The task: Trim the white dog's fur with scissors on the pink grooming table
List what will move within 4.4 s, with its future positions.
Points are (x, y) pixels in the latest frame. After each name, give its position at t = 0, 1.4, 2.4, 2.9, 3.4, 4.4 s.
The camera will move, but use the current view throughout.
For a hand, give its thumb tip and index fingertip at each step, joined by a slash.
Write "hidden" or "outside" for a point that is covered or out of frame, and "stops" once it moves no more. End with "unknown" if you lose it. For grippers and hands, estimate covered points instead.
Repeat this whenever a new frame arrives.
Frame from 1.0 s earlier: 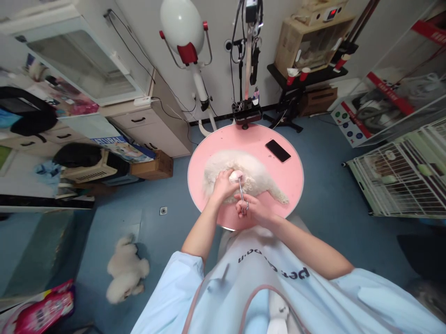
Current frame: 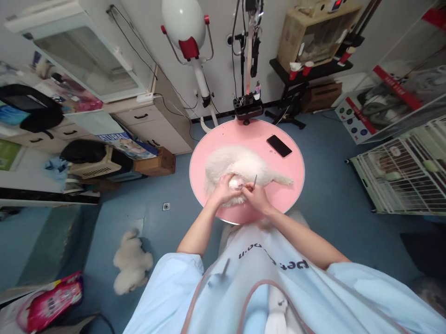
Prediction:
metal grooming scissors: (254, 186) (253, 183) (246, 199) (247, 193) stops
left hand: (242, 192)/(235, 175) (242, 185)/(232, 170) (244, 182)/(232, 167) (243, 181)/(233, 168) unknown
right hand: (245, 189)/(243, 190) (247, 185)/(250, 189) (244, 210)/(240, 203) (245, 202)/(240, 196) (249, 195)/(240, 193) (245, 200)/(241, 192)

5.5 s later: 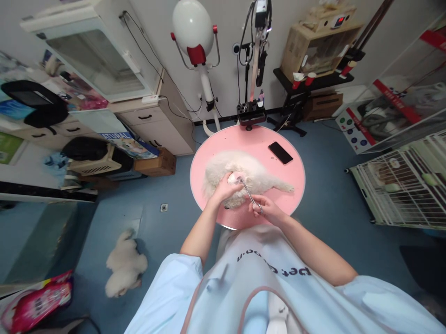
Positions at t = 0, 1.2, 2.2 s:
right hand: (252, 207)/(245, 198) (252, 210)/(248, 205) (256, 219)/(258, 218)

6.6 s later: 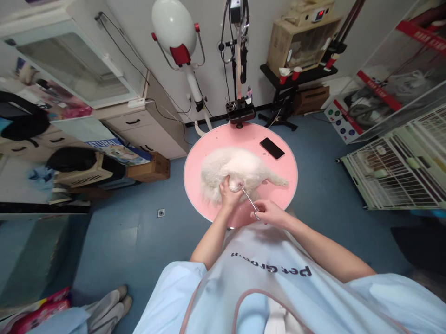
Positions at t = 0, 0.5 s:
left hand: (243, 188)/(229, 175) (236, 192)/(241, 195)
right hand: (253, 214)/(251, 214) (256, 215)/(248, 200)

